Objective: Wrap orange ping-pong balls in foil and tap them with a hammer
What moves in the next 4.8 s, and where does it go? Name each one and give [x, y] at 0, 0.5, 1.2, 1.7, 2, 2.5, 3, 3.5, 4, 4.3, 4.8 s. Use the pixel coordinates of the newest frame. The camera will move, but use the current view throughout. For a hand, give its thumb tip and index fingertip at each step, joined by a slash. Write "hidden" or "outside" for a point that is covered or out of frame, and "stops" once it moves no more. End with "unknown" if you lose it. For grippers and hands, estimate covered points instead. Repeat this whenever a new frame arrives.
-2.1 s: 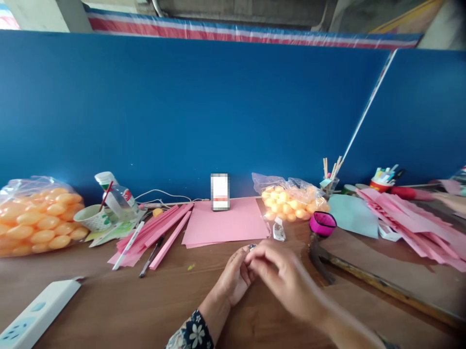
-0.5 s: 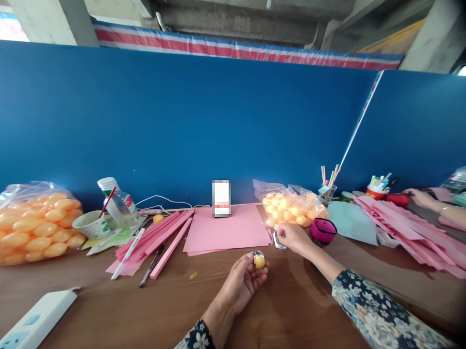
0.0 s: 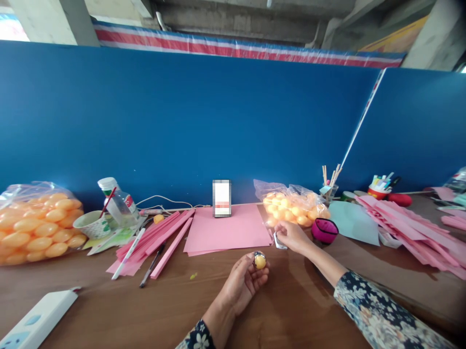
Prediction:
orange ball partly covered in silver: [260, 261] [258, 258] [252, 252] [251, 251] [251, 250] [252, 249] [251, 247] [249, 246] [249, 247] [247, 248] [254, 253]
left hand: [253, 255]/[259, 256] [251, 254]/[256, 252] [247, 250]/[249, 246] [247, 250]/[249, 245] [248, 250]/[245, 239] [248, 251]/[245, 238] [247, 251]/[244, 238] [246, 249]/[246, 242] [245, 249]/[248, 244] [244, 249]/[248, 242] [250, 251]/[249, 240]
right hand: [279, 233]/[277, 233] [262, 239]/[262, 242] [263, 246]/[260, 246] [262, 247]/[258, 249] [263, 247]/[260, 248] [261, 248]/[261, 250] [263, 246]/[262, 247] stops

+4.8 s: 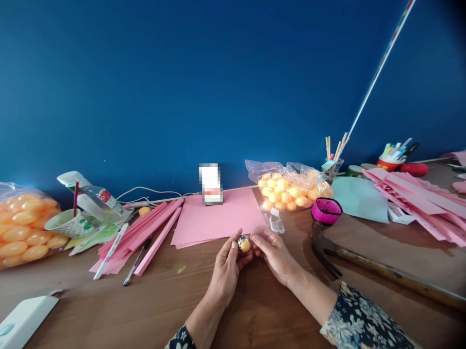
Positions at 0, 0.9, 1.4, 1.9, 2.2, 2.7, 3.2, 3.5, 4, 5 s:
right hand: [254, 236]/[254, 238] [254, 236]/[255, 238] [253, 236]/[253, 237] [250, 239]/[250, 241] stops

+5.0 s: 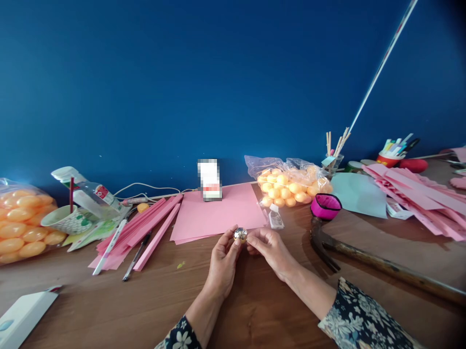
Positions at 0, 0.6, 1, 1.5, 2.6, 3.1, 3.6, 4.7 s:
left hand: [239, 239]/[237, 225] [240, 239]/[238, 226] [238, 238]/[238, 228] [236, 235]/[240, 230] [237, 236]/[247, 236] stops
right hand: [249, 236]/[248, 239] [248, 235]/[250, 239] [248, 236]/[249, 241] [250, 235]/[251, 240] [249, 247]/[242, 227] [245, 249]/[242, 229] [276, 215]/[274, 216] [278, 220]/[282, 222]

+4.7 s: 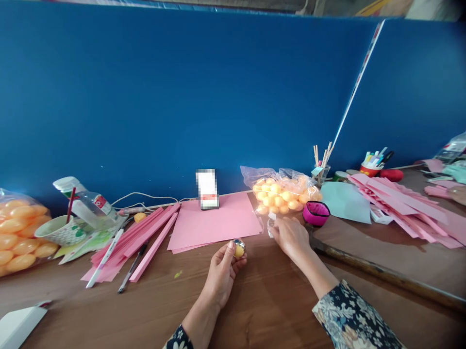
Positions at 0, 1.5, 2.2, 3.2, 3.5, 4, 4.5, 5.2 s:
right hand: [272, 227]/[277, 229] [273, 225]/[272, 227] [269, 225]/[267, 219] outside/[290, 345] outside/[287, 344] [386, 278]/[371, 258] [354, 269]/[345, 250] [340, 260]/[336, 245]

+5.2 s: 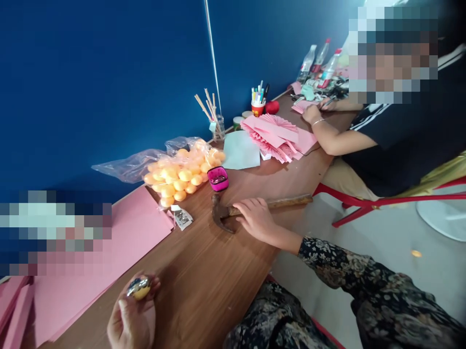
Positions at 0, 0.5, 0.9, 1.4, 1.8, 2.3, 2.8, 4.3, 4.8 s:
orange ball partly covered in silver: [139, 288] [156, 281] [156, 276] [152, 285] [151, 288] [148, 296] [136, 297] [135, 302] [134, 304]
claw hammer with wooden handle: [261, 206] [261, 206] [261, 206] [261, 206] [257, 210] [247, 227] [215, 293] [203, 293] [206, 290]
left hand: [130, 292]/[142, 279] [151, 284]/[154, 268] [153, 282]/[156, 265] [149, 287]/[155, 269] [147, 291]/[155, 272] [142, 300]/[153, 279] [116, 311]/[129, 281] [127, 310]/[134, 297] [133, 310]/[131, 302]
right hand: [239, 217]/[234, 206] [240, 216]/[234, 206] [241, 215]/[234, 206] [241, 215]/[232, 206] [237, 213]/[227, 211] [237, 235]/[225, 224] [166, 320]/[174, 298] [144, 324]/[166, 315] [148, 325]/[168, 316]

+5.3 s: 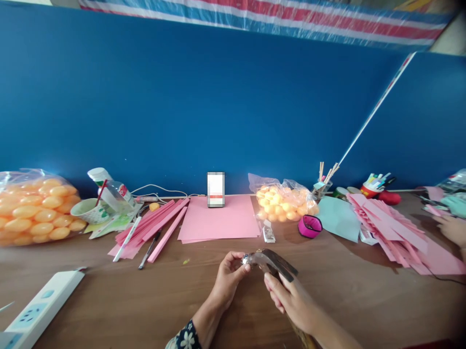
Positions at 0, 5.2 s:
left hand: [248, 265]/[244, 256] [252, 263]/[255, 260]
right hand: [269, 273]/[267, 282] [275, 286]/[271, 293]

